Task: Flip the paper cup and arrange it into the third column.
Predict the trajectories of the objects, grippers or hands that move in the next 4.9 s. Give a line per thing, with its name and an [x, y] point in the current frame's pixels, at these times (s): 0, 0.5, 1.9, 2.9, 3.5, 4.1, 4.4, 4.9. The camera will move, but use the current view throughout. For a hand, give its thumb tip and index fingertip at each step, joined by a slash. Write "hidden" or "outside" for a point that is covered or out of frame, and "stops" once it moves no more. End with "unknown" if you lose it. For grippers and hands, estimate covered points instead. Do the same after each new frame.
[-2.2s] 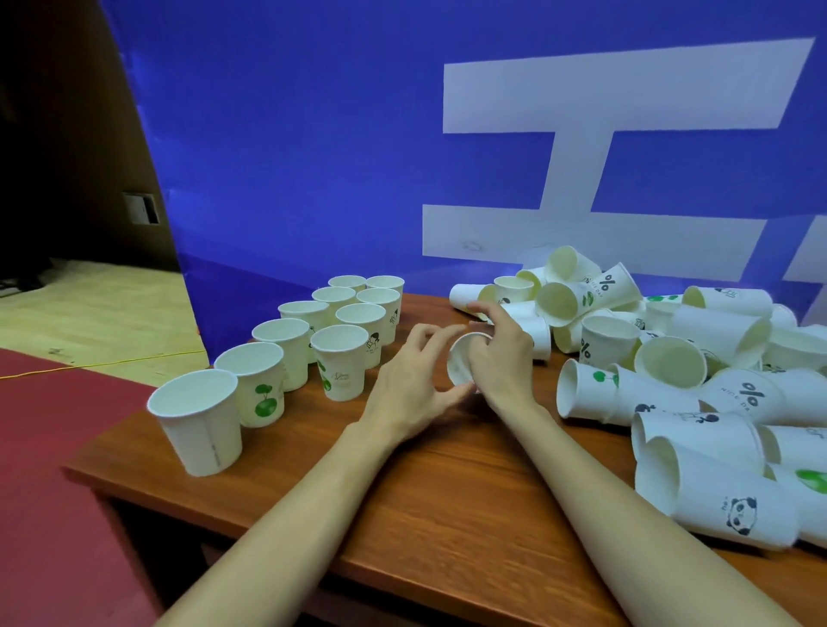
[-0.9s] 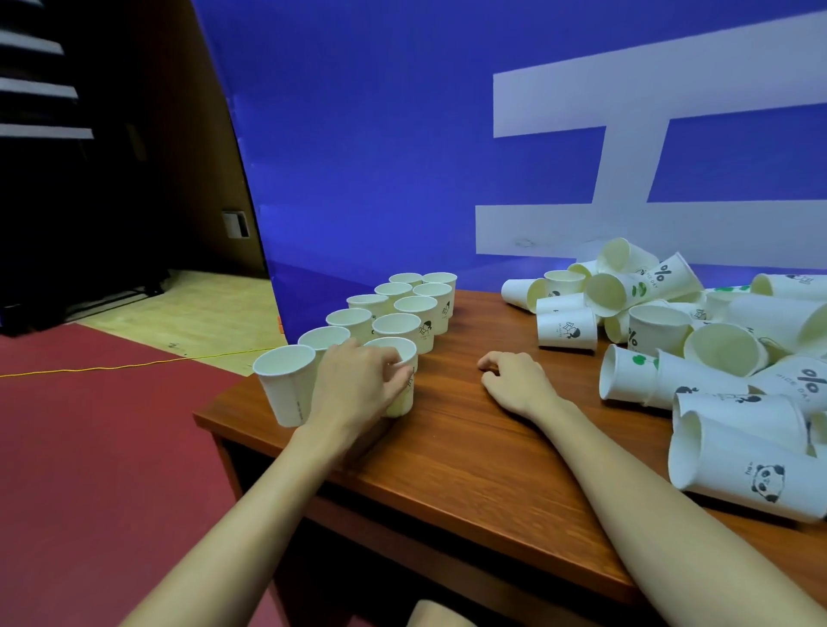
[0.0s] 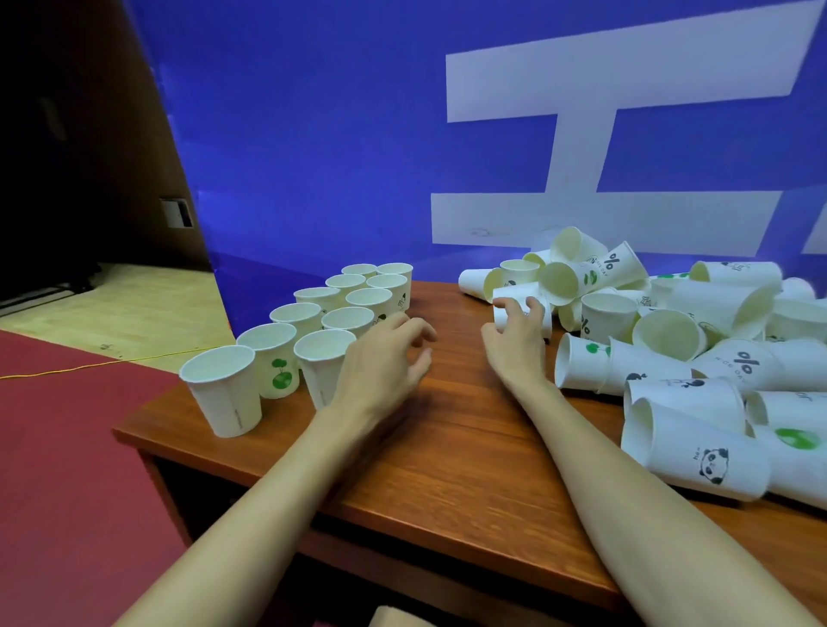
white paper cup with girl drawing: [522, 317] [519, 318] [448, 337] [426, 378] [343, 417] [318, 404] [304, 406] [290, 405]
left hand: [428, 348]/[433, 337] [450, 347]/[455, 344] [462, 351]/[442, 287] [451, 362]/[427, 365] [370, 409]/[335, 406] [345, 397]/[330, 377] [332, 390]/[329, 348] [316, 389]/[320, 349]
right hand: [494, 325]/[496, 302] [518, 327]/[531, 297] [465, 330]/[442, 308] [453, 366]/[437, 367] stops

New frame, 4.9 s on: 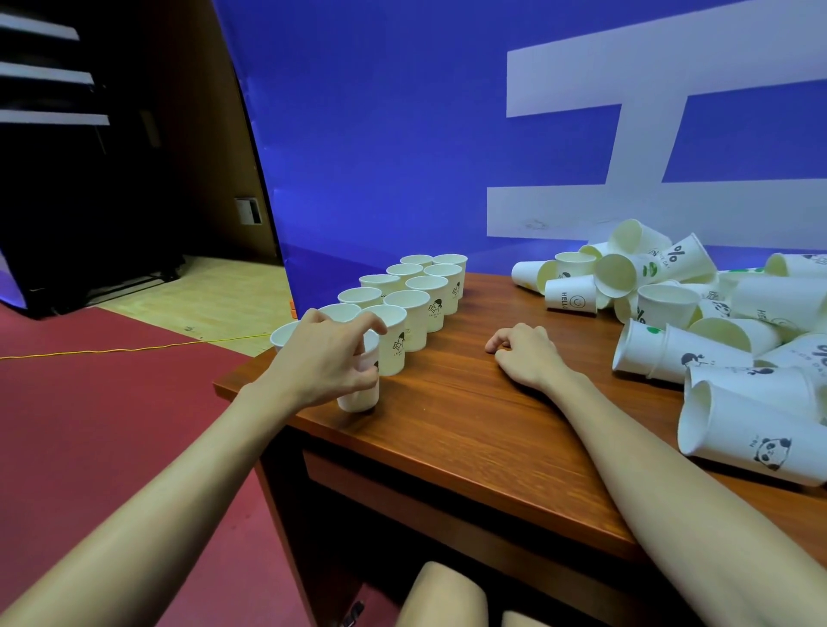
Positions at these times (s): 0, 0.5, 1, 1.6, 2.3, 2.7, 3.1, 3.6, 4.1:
white paper cup with green leaf print: [625, 274] [625, 274] [625, 274] [625, 274] [588, 274] [573, 255] [501, 273] [491, 293] [487, 287]
left hand: [382, 358]/[386, 324] [383, 358]/[388, 323] [431, 316]/[438, 293] [500, 307]/[507, 303] [500, 316]/[508, 315] [497, 309]/[505, 304] [505, 303]/[480, 271] [504, 316]/[483, 293] [485, 309]/[489, 312]
right hand: [506, 351]/[484, 352] [507, 351]/[484, 352] [506, 341]/[489, 338] [542, 295]/[589, 279] [569, 301]/[562, 310] [594, 277]/[584, 276] [526, 276]/[517, 279] [513, 295]/[509, 278] [495, 283]/[492, 284]

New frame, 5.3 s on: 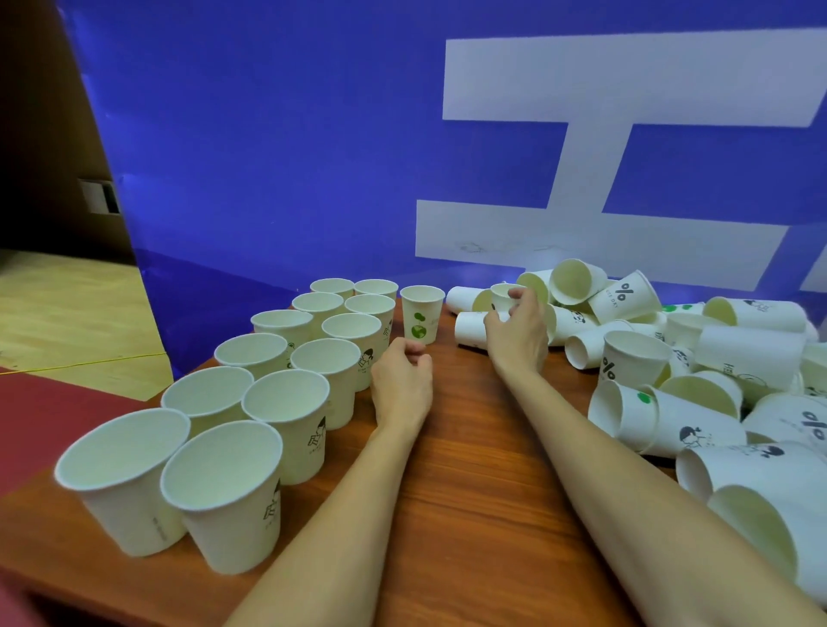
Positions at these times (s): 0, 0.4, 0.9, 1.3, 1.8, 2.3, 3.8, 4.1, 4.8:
white paper cup with smiley print: [474, 330] [487, 330] [509, 313] [451, 337] [433, 338] [423, 334] [423, 317] stops
white paper cup with girl drawing: [505, 299] [505, 299] [505, 299] [505, 299] [505, 299] [505, 299] [515, 306] [489, 337] [475, 364]
left hand: [422, 354]/[422, 345] [421, 353]/[420, 340] [425, 353]/[423, 339] [444, 343]/[436, 298] [435, 342]/[421, 304] [420, 350]/[400, 306] [430, 350]/[434, 363] [432, 351]/[437, 345] [477, 352]/[469, 353]
right hand: [495, 310]/[511, 294] [504, 333]/[510, 328] [508, 318]/[496, 308] [472, 322]/[461, 329] [458, 335]/[446, 307] [453, 348]/[443, 322] [512, 300]/[515, 309] [492, 323]/[488, 327] [501, 356]/[502, 317]

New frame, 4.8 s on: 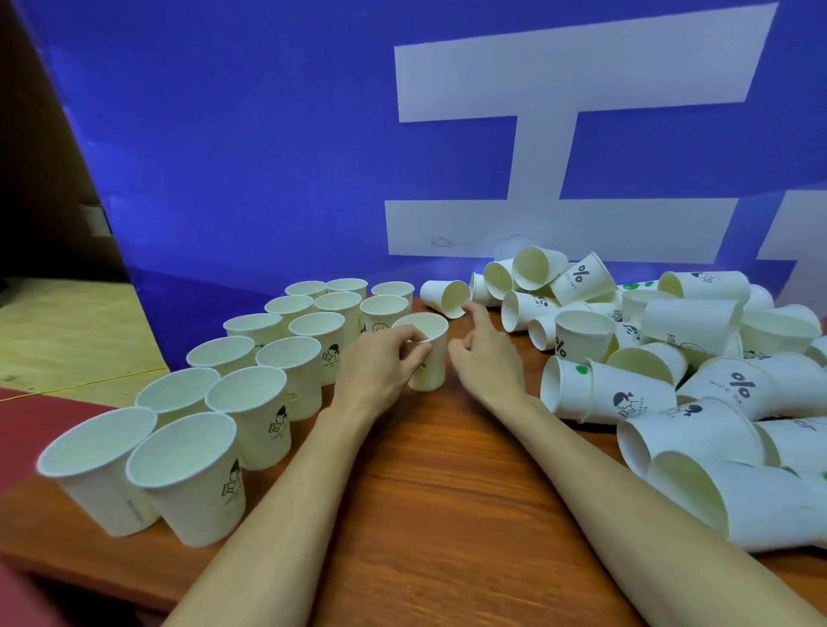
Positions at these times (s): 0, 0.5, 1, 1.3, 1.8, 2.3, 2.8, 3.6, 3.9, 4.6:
white paper cup with girl drawing: [424, 350] [404, 357] [382, 351] [382, 351] [371, 342] stops
white paper cup with orange print: [446, 297] [446, 297] [446, 297] [446, 297] [446, 297] [437, 292] [439, 303] [434, 344] [434, 348] [442, 368]
left hand: [430, 339]/[425, 341] [403, 335]/[401, 331] [379, 334]/[383, 329] [385, 329]/[384, 308] [442, 359]/[442, 376] [436, 356]/[444, 367] [438, 355]/[446, 363] [431, 345]/[433, 322] [426, 342]/[428, 311] [439, 358]/[439, 356]
right hand: [458, 342]/[459, 306] [455, 371]/[444, 367] [454, 370]/[444, 366] [457, 370]/[443, 365] [465, 333]/[459, 334] [434, 302]/[431, 292] [454, 294]/[450, 283] [453, 336]/[431, 313] [457, 335]/[447, 299] [467, 361]/[461, 360]

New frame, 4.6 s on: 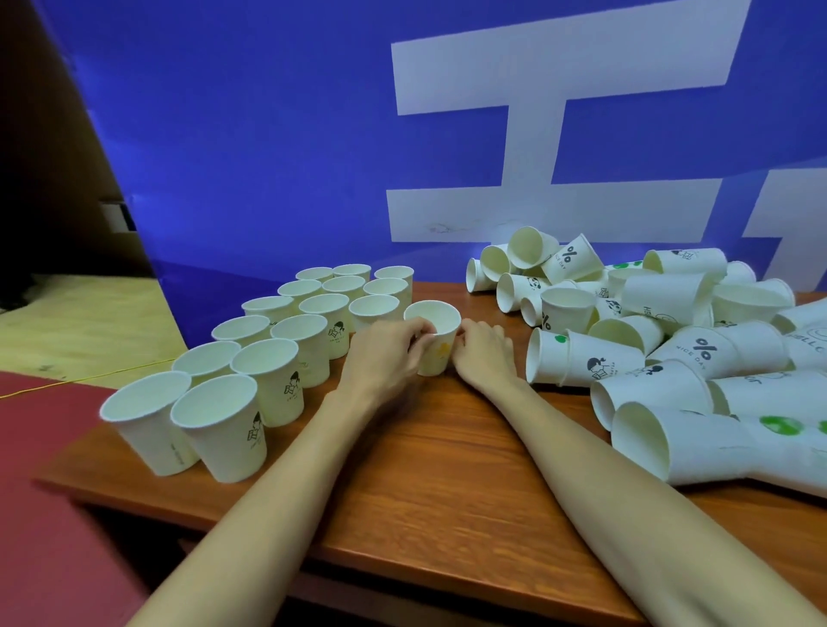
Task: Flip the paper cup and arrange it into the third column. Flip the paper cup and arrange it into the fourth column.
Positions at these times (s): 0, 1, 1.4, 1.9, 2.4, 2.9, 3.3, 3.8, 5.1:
white paper cup with orange print: [433, 336] [361, 354] [335, 349] stops
white paper cup with percent sign: [566, 310] [566, 310] [566, 310] [566, 310] [574, 308] [547, 310] [438, 343] [421, 361] [322, 401]
left hand: [431, 329]/[433, 328] [369, 324]/[360, 326] [394, 343]/[397, 339] [424, 370]/[429, 382] [424, 366]/[427, 377] [420, 367]/[425, 379] [421, 365]/[418, 339] [418, 343]/[412, 345] [346, 369]/[339, 358]
right hand: [461, 335]/[457, 335] [454, 349]/[450, 345] [454, 351]/[450, 344] [471, 308]/[471, 292] [526, 305]/[529, 288] [521, 305]/[504, 280] [473, 325]/[439, 311] [450, 316]/[433, 299] [427, 326]/[419, 373]

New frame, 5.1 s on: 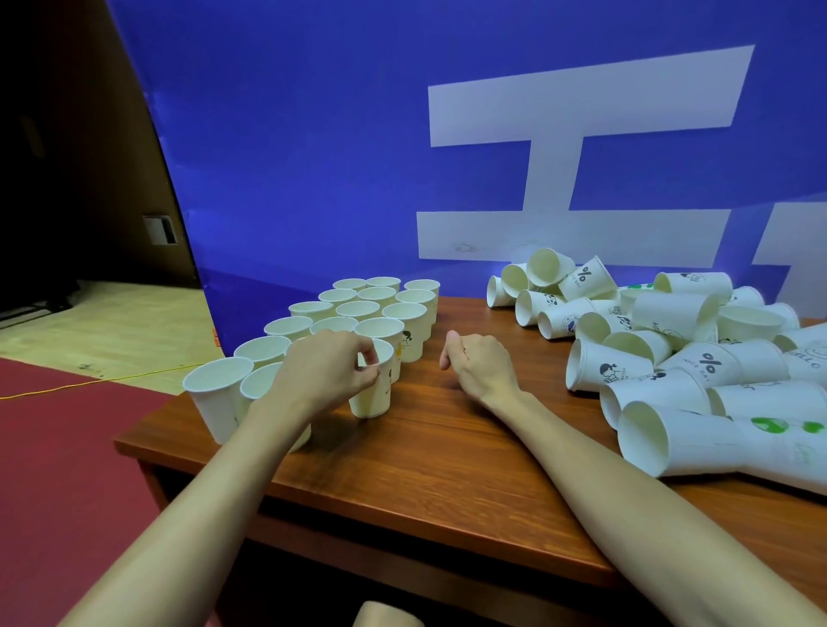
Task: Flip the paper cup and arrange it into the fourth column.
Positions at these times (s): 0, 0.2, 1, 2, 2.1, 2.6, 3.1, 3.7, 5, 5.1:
white paper cup with percent sign: [371, 379] [372, 383] [360, 364] stops
white paper cup with green leaf print: [575, 365] [575, 365] [551, 366] [458, 368] [452, 374] [425, 406] [368, 411] [348, 422] stops
white paper cup with girl drawing: [614, 368] [614, 368] [591, 372] [565, 369] [561, 369] [561, 369] [561, 369] [561, 369] [472, 294] [466, 292]
left hand: [383, 362]/[376, 354] [396, 353]/[390, 343] [528, 367]/[527, 370] [457, 336]/[464, 335] [449, 343]/[453, 344] [426, 382]/[419, 386] [375, 395]/[368, 395] [407, 371]/[399, 363] [455, 328]/[462, 329] [454, 326]/[460, 327]
right hand: [453, 330]/[444, 373] [461, 320]/[445, 346] [556, 402]/[541, 328] [526, 345]/[508, 312] [509, 355]/[490, 324] [475, 395]/[467, 385] [479, 399]/[467, 389] [483, 394]/[470, 378] [471, 314]/[498, 301] [466, 307]/[489, 297]

